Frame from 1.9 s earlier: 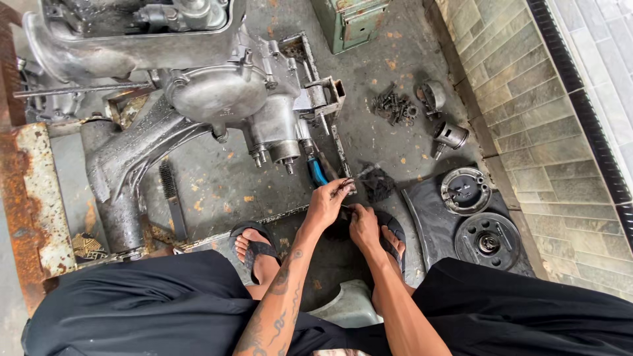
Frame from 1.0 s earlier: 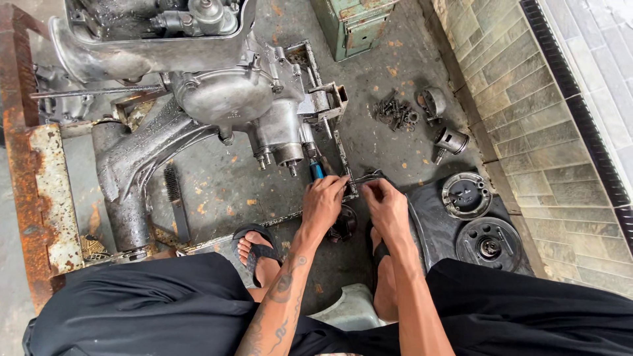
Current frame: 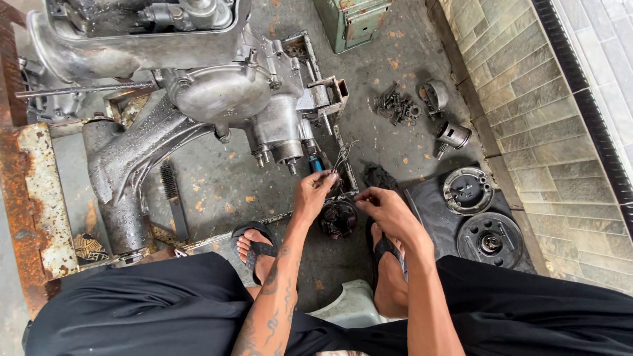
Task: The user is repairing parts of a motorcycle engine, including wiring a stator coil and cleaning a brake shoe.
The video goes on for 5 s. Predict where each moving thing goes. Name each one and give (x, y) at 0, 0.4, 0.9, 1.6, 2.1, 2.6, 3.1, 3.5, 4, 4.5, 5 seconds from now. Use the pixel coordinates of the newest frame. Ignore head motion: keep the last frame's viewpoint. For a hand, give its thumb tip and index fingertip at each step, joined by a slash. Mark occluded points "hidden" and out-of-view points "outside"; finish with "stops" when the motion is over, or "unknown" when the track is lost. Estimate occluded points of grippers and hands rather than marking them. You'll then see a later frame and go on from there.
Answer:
dark greasy rag: (381, 179) (381, 179) (381, 179) (381, 179) (381, 179) (381, 179) (379, 179) (360, 202) (348, 209) (370, 194) (355, 182)
left hand: (334, 176)/(334, 172) (339, 185)/(343, 175) (337, 181)/(332, 167) (333, 184)/(337, 179) (335, 185)/(339, 181) (322, 182)/(323, 178) (330, 183)/(328, 169) (353, 202)/(353, 196) (353, 187)/(345, 192) (347, 181)/(340, 175) (346, 183)/(345, 182)
right hand: (360, 203)/(355, 199) (349, 180)/(351, 164) (354, 185)/(354, 187) (367, 190)/(367, 177) (343, 183)/(344, 176) (367, 185)/(367, 185) (378, 184)/(388, 175) (363, 206)/(365, 202) (358, 199)/(359, 200) (368, 192)/(372, 195) (352, 186)/(354, 181)

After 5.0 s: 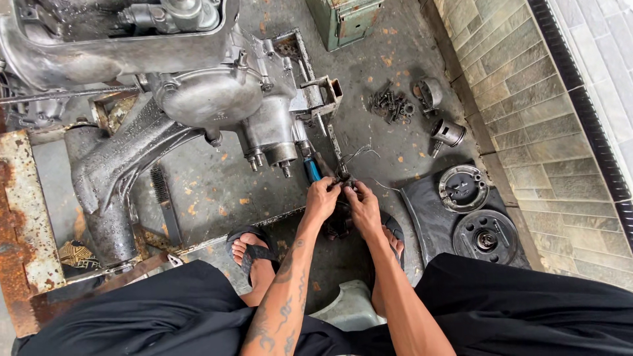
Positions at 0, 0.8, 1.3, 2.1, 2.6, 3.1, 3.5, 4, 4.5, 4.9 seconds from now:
dark greasy rag: (351, 188) (384, 175) (428, 155) (355, 189) (389, 157) (364, 192) (343, 194) (343, 183) (372, 175) (408, 189)
left hand: (341, 185)/(340, 184) (343, 186)/(338, 180) (345, 185)/(337, 178) (341, 190)/(342, 186) (332, 190)/(331, 182) (325, 185)/(329, 185) (325, 184)/(324, 181) (330, 185)/(332, 180) (328, 181)/(328, 182) (327, 182)/(327, 180)
right hand: (348, 188)/(349, 182) (387, 167)/(382, 168) (438, 153)/(431, 153) (348, 191)/(350, 179) (383, 158)/(385, 157) (355, 187)/(356, 189) (347, 190)/(344, 196) (338, 186)/(339, 177) (375, 170)/(373, 163) (421, 180)/(420, 179)

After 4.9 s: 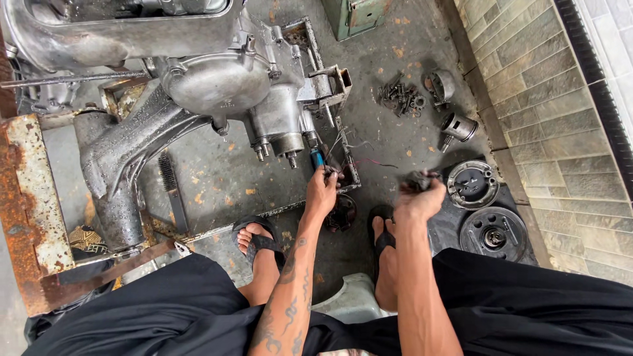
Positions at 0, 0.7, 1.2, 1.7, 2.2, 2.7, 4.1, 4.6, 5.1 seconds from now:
dark greasy rag: (417, 182) (364, 179) (371, 179) (374, 181) (351, 191) (347, 177) (369, 161) (398, 163) (363, 179)
right hand: (431, 174)/(431, 172) (351, 172)/(352, 171) (362, 169)/(361, 173) (366, 173)/(366, 167) (346, 188)/(350, 183) (345, 181)/(349, 171) (363, 163)/(361, 158) (406, 156)/(406, 156) (361, 175)/(357, 177)

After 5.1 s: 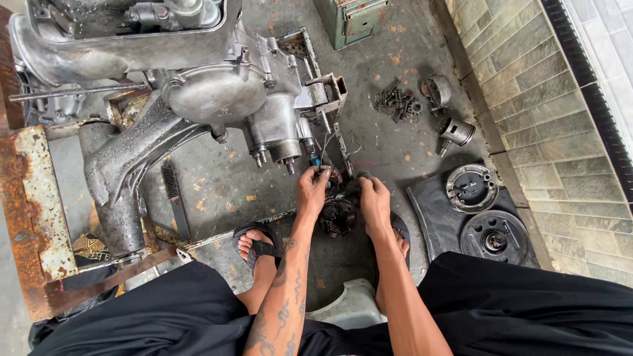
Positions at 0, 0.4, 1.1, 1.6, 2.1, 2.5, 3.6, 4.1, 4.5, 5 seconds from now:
dark greasy rag: (360, 184) (351, 179) (345, 178) (359, 164) (368, 158) (391, 155) (356, 173) (363, 179) (359, 190) (359, 190)
left hand: (328, 171)/(329, 167) (330, 171)/(333, 167) (339, 182)/(340, 176) (337, 179)/(338, 177) (346, 175)/(343, 167) (352, 172)/(348, 172) (344, 174)/(345, 171) (345, 174)/(347, 172) (347, 176)/(348, 168) (349, 177)/(352, 173)
right hand: (358, 180)/(354, 182) (355, 175)/(352, 170) (343, 181)/(346, 173) (357, 164)/(357, 159) (369, 155)/(367, 154) (393, 146)/(390, 145) (361, 168)/(354, 168) (369, 173)/(360, 159) (367, 166)/(367, 170) (362, 164)/(363, 161)

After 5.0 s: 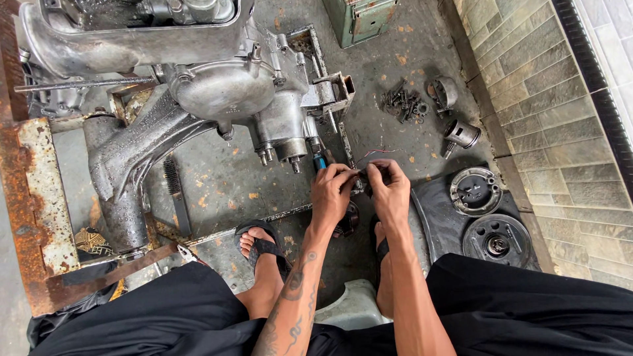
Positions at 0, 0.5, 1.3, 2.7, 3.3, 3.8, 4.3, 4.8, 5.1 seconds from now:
left hand: (354, 177)/(358, 174) (351, 174)/(356, 172) (346, 184)/(351, 178) (354, 184)/(357, 180) (348, 175)/(351, 174) (343, 179)/(347, 174) stops
right hand: (369, 165)/(370, 162) (362, 166)/(359, 165) (371, 172)/(370, 173) (358, 174)/(356, 161) (362, 168)/(367, 159) (369, 169)/(363, 171) (363, 166)/(370, 161) (349, 180)/(346, 177) (371, 170)/(368, 167)

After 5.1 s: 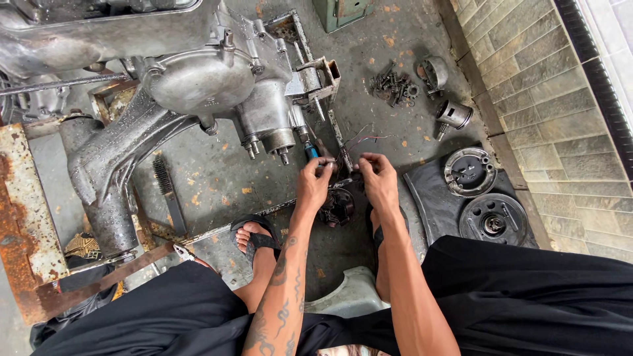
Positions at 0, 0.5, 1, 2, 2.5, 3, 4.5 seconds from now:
dark greasy rag: (358, 182) hidden hidden (344, 181) (352, 179) (335, 182) (332, 184)
left hand: (332, 167)/(334, 162) (327, 163)/(334, 161) (314, 170)/(320, 168) (330, 182)/(339, 173) (323, 177)/(325, 170) (331, 187)/(330, 178) (333, 181)/(332, 181)
right hand: (361, 158)/(359, 155) (351, 171)/(349, 164) (358, 168)/(356, 169) (336, 179)/(345, 171) (355, 177)/(353, 183) (334, 189)/(332, 170) (338, 183)/(341, 181)

